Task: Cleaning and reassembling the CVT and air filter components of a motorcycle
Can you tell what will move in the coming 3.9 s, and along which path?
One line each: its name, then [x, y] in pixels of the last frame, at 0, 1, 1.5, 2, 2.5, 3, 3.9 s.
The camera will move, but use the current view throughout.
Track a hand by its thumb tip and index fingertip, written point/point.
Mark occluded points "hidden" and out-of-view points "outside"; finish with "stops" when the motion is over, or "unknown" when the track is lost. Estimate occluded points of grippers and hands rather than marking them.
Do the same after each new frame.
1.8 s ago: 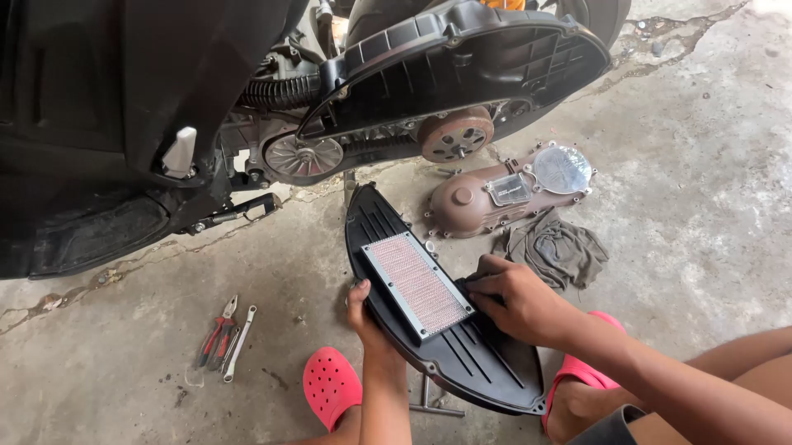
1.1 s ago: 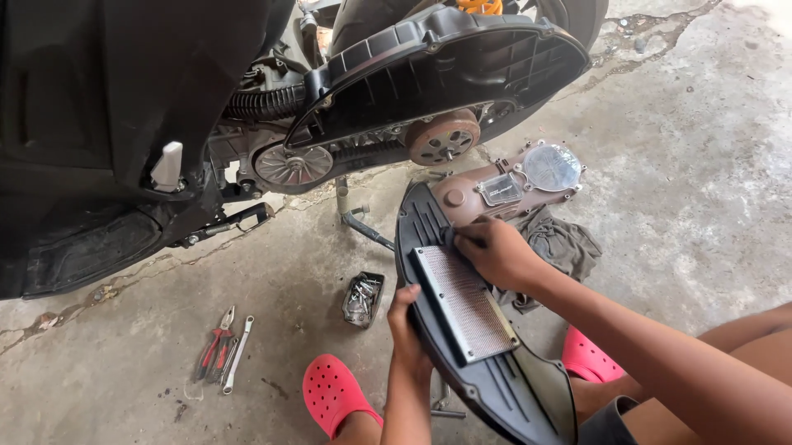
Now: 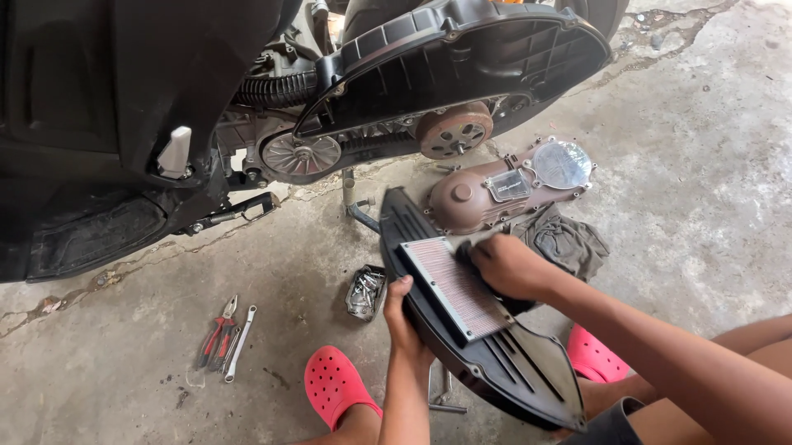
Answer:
black air filter cover with pink filter: [464, 311] [480, 311] [460, 300] [455, 301] [486, 313] [489, 317] [473, 309]
black wiping cloth: [476, 260] [481, 238] [487, 268] [490, 290] [469, 234] [473, 238] [474, 282]
left hand: [409, 273]/[409, 254] [439, 281]/[428, 255] [437, 273]/[408, 240] [417, 270]/[392, 241] [445, 285]/[438, 251] [452, 286]/[445, 250] [476, 288]/[427, 235]
right hand: [470, 256]/[484, 272] [482, 236]/[491, 259] [478, 272]/[492, 290] [485, 290]/[500, 303] [464, 230]/[473, 242] [473, 230]/[480, 246] [482, 286]/[487, 293]

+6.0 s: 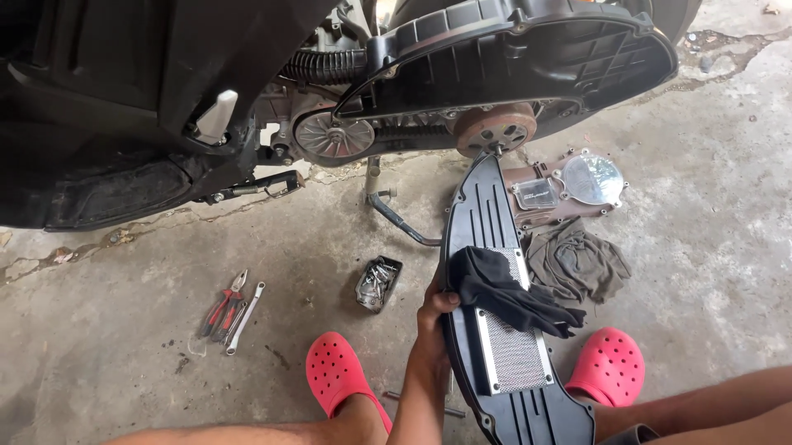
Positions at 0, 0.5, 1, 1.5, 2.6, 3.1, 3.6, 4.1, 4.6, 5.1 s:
black air filter cover with pink filter: [507, 315] [496, 322] [502, 311] [506, 314] [492, 324] [487, 330] [474, 324] [472, 318] [484, 320] [474, 323]
black wiping cloth: [505, 292] [495, 295] [503, 290] [507, 291] [499, 303] [507, 340] [487, 352] [508, 366] [564, 338] [520, 299]
left hand: [454, 303]/[470, 266] [449, 303]/[464, 266] [455, 300]/[461, 263] [459, 299]/[466, 263] [493, 303]/[453, 249] [480, 303]/[464, 255] [431, 280]/[439, 262] [405, 279]/[428, 265] [418, 276]/[445, 262] [421, 277]/[446, 260]

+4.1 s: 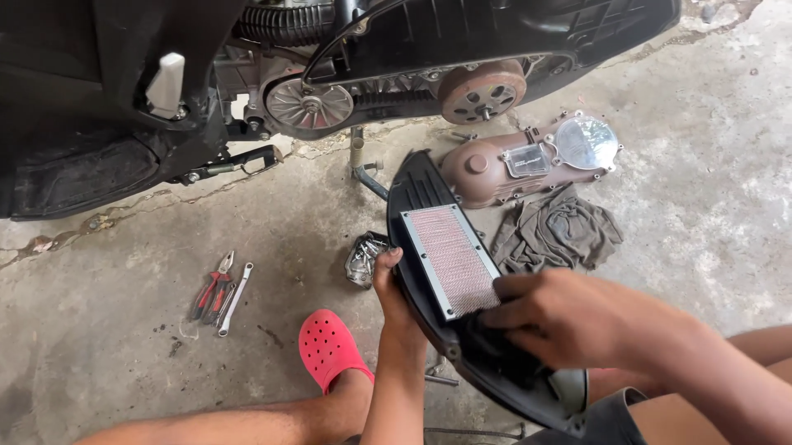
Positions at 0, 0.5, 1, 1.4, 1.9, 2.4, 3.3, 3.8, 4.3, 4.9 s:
black air filter cover with pink filter: [464, 293] [477, 294] [468, 297] [468, 296] [460, 293] [465, 300] [474, 300] [468, 292] [448, 289] [492, 281]
black wiping cloth: [497, 342] [557, 312] [511, 273] [516, 268] [499, 238] [503, 235] [501, 234] hidden hidden [488, 230]
left hand: [394, 254]/[419, 240] [408, 252]/[437, 236] [411, 252]/[437, 234] [400, 272]/[423, 254] [408, 264]/[432, 242] [410, 264]/[433, 239] [409, 256]/[427, 238] [402, 255]/[431, 241] [460, 271]/[490, 247] [438, 297]/[465, 210]
right hand: [514, 337]/[491, 331] [537, 290]/[533, 288] [514, 306]/[551, 301] [517, 289]/[557, 285] [495, 251]/[511, 249] [501, 249]/[525, 249] [502, 249]/[528, 250] [568, 386]/[593, 386] [435, 393]/[437, 359] [528, 228]/[495, 215]

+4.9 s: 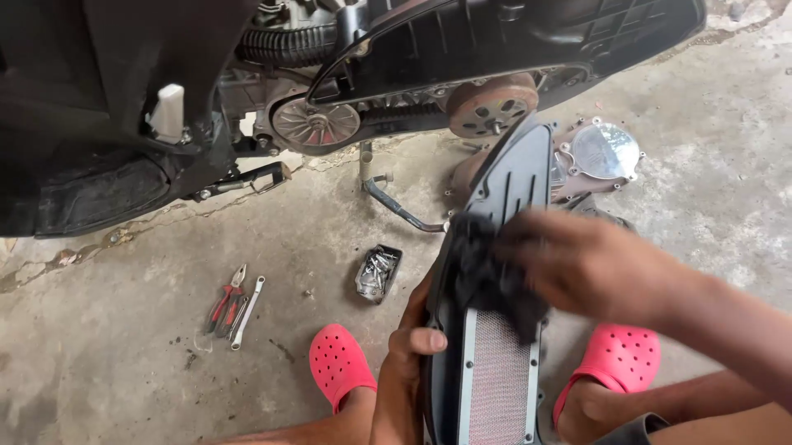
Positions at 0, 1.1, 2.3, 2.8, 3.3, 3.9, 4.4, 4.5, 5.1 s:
black air filter cover with pink filter: [495, 334] [508, 351] [629, 302] [611, 269] [605, 252] [625, 248] stops
black wiping cloth: [493, 272] [542, 186] outside outside [746, 185] [543, 233] [502, 303] [516, 301] [488, 293]
left hand: [437, 349]/[468, 247] [466, 363]/[476, 238] [620, 282]/[640, 258] [606, 255]/[624, 247] [616, 238]/[602, 218] [514, 222]/[522, 191] [479, 244]/[473, 297] [502, 249]/[531, 262] [476, 242]/[472, 220]
right hand: [536, 270]/[499, 256] [540, 209]/[549, 194] outside unknown

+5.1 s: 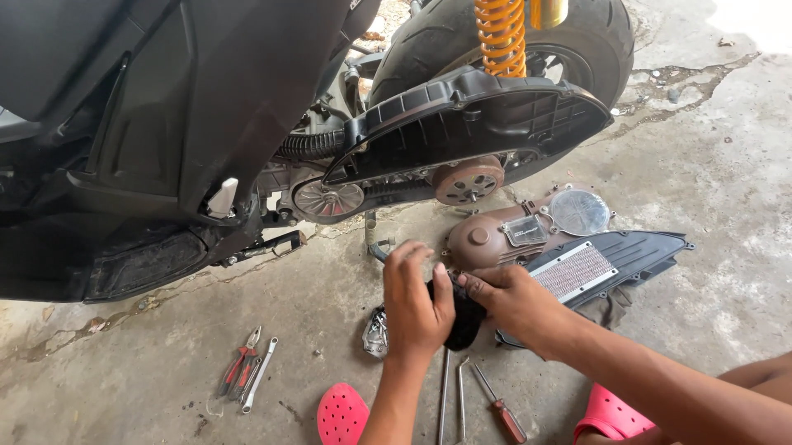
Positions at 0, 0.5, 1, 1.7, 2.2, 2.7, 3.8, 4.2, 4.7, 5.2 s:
black wiping cloth: [460, 311] [466, 276] [516, 292] [427, 265] [473, 284] [432, 315] [386, 266] [397, 294] [376, 311] [373, 284]
left hand: [440, 265]/[437, 250] [401, 250]/[404, 257] [507, 323]/[496, 290] [415, 247]/[427, 257] [457, 285]/[457, 274] [423, 328]/[404, 301] [344, 261]/[355, 248] [374, 284]/[386, 281] [324, 304]/[341, 294] [328, 263]/[340, 259]
right hand: [453, 282]/[451, 288] [467, 288]/[474, 257] [485, 262]/[487, 255] [470, 303]/[465, 289] [458, 275]/[466, 269] [460, 324]/[470, 310] [411, 256]/[395, 226] [403, 277]/[398, 271] [398, 297]/[404, 293] [349, 299]/[366, 277]

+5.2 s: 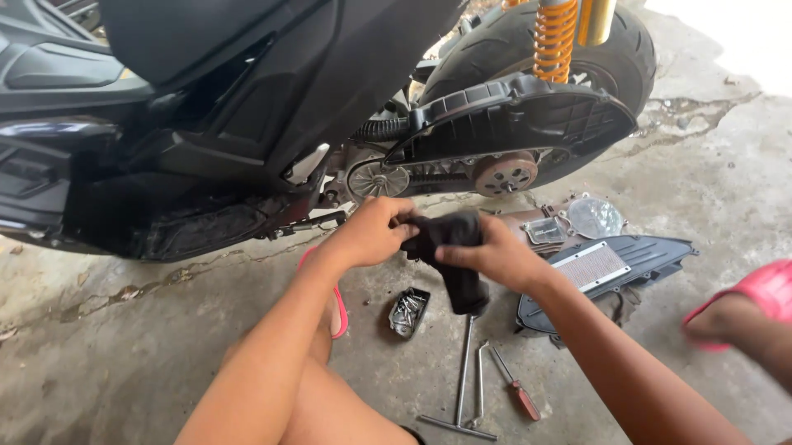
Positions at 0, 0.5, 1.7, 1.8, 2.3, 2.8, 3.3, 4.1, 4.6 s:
black wiping cloth: [453, 251] [446, 258] [438, 204] [413, 206] [422, 160] [407, 175] [558, 122] [549, 101] [512, 99]
left hand: [412, 231]/[421, 229] [396, 165]/[412, 143] [400, 154]/[405, 128] [400, 153]/[408, 126] [401, 152]/[408, 126] [412, 142]/[416, 125] [402, 154]/[409, 126] [395, 160]/[388, 135] [393, 160]/[391, 133]
right hand: [435, 261]/[446, 245] [449, 248]/[444, 261] [391, 214]/[398, 196] [411, 218]/[406, 204] [428, 178]/[434, 144] [412, 184]/[404, 177] [559, 123]/[553, 126] [535, 105]/[530, 97] [512, 120]/[519, 97]

